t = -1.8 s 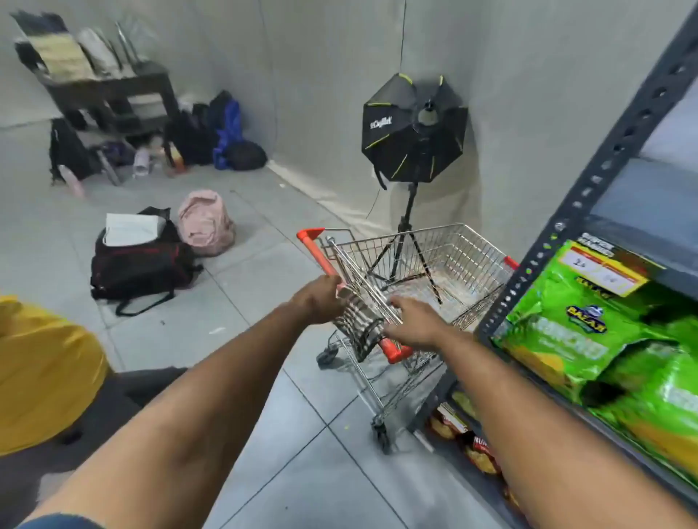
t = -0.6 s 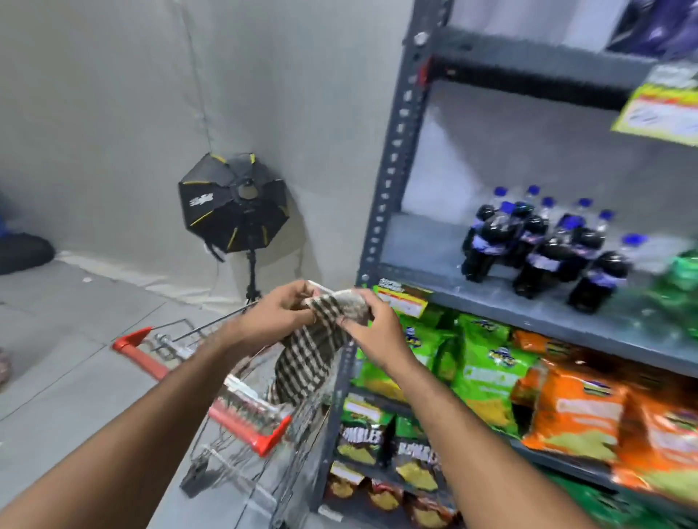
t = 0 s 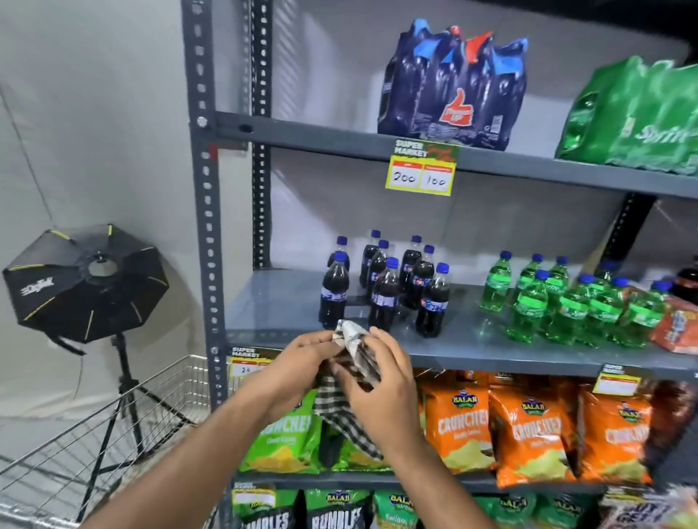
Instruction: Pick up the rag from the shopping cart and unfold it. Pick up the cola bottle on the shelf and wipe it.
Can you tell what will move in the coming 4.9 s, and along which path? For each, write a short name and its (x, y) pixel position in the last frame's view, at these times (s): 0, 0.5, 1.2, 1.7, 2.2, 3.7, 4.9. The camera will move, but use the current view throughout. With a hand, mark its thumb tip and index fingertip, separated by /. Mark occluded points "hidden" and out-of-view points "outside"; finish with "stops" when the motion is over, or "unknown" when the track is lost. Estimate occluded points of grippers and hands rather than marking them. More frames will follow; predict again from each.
black and white checkered rag: (341, 395) (437, 385) (489, 378) (453, 340) (427, 300) (407, 341) (399, 296)
small blue-capped cola bottle: (385, 296) (385, 296) (388, 298) (404, 294) (396, 293) (397, 286) (406, 274)
left hand: (344, 346)/(362, 346) (431, 335)/(437, 334) (409, 268)/(411, 265) (419, 249)/(425, 254) (410, 237)/(434, 248) (400, 238)/(419, 250) (411, 235)/(424, 249)
right hand: (336, 367)/(360, 336) (437, 358)/(442, 332) (485, 354)/(495, 331) (461, 318)/(452, 294) (444, 274)/(416, 260) (429, 348)/(400, 327) (421, 298)/(404, 294)

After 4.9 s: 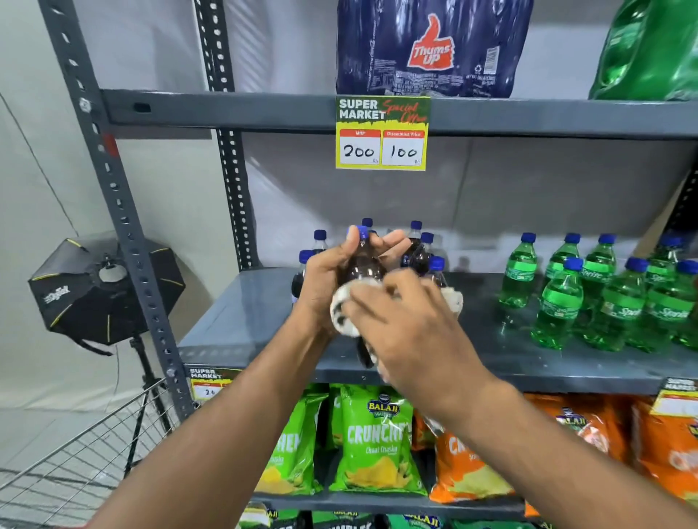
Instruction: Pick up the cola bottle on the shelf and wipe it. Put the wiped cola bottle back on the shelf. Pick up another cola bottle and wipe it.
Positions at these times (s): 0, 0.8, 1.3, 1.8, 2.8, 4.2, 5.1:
black and white checkered rag: (349, 314) (381, 404) (428, 425) (459, 444) (484, 434) (585, 421) (491, 365)
small blue-capped cola bottle: (363, 281) (357, 291) (384, 291) (386, 304) (394, 295) stops
small blue-capped cola bottle: (436, 284) (436, 284) (436, 284) (436, 284) (436, 284) (492, 306) (510, 307)
left hand: (367, 229)/(389, 246) (348, 221)/(368, 243) (392, 245)/(404, 254) (393, 263)/(404, 254) (437, 260)/(415, 216) (487, 239)/(499, 252) (503, 236)/(520, 260)
right hand: (377, 317)/(359, 309) (413, 397)/(367, 365) (447, 383)/(418, 353) (480, 420)/(453, 381) (500, 393)/(483, 361) (599, 375)/(594, 337) (527, 363)/(488, 343)

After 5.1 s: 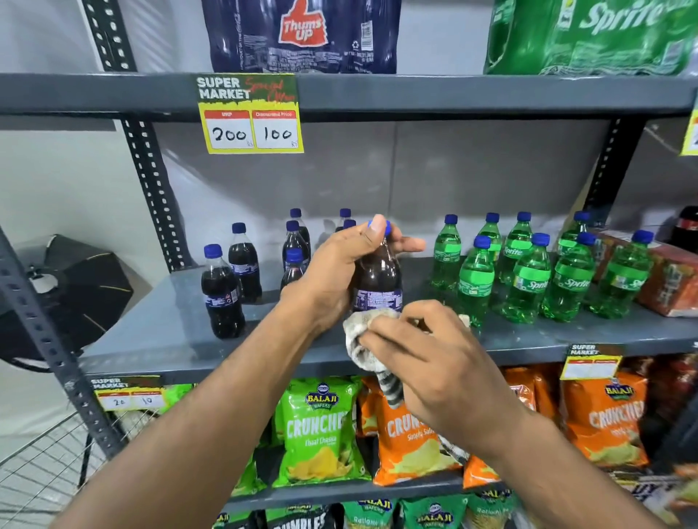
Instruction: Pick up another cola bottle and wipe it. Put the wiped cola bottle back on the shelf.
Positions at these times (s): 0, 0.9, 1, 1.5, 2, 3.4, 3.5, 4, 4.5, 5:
black and white checkered rag: (371, 349) (398, 355) (404, 345) (398, 340) (407, 335) (385, 326) (372, 339) (404, 336) (446, 417) (481, 408)
small blue-capped cola bottle: (377, 289) (366, 299) (369, 306) (372, 313) (375, 312) (362, 311) (362, 297) (379, 313) (380, 290) (370, 285)
left hand: (383, 218)/(399, 241) (372, 219)/(391, 240) (381, 224)/(400, 245) (386, 233)/(406, 251) (382, 234)/(404, 251) (365, 232)/(384, 249) (363, 234)/(381, 249) (391, 232)/(410, 247) (392, 229)/(405, 239) (384, 241)/(385, 243)
right hand: (403, 344)/(370, 327) (405, 294)/(410, 264) (409, 277)/(413, 249) (417, 293)/(404, 267) (436, 299)/(401, 271) (413, 300)/(370, 271) (407, 335)/(363, 315) (439, 317)/(395, 283) (476, 388)/(430, 356) (511, 375)/(469, 343)

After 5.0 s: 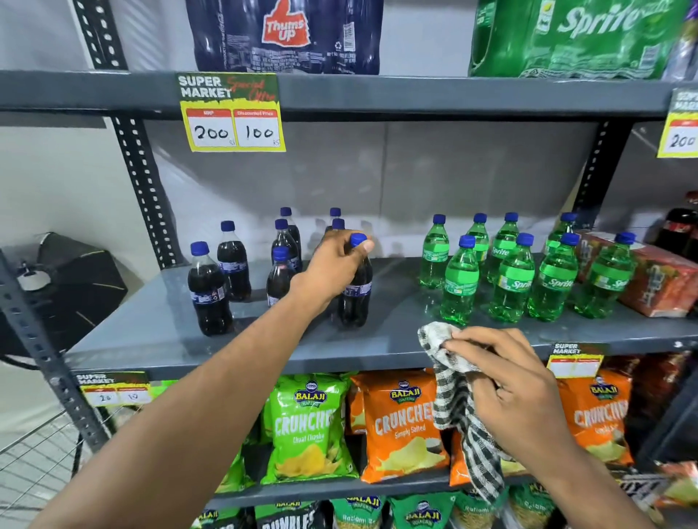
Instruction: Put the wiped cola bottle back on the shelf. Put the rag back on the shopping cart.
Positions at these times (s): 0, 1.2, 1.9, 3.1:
black and white checkered rag: (458, 404) (401, 372) (109, 492) outside
left hand: (369, 240)/(371, 241) (387, 258)/(400, 280) (77, 473)/(97, 433) outside
right hand: (487, 372)/(448, 340) (414, 325)/(406, 294) (145, 436)/(150, 403) outside

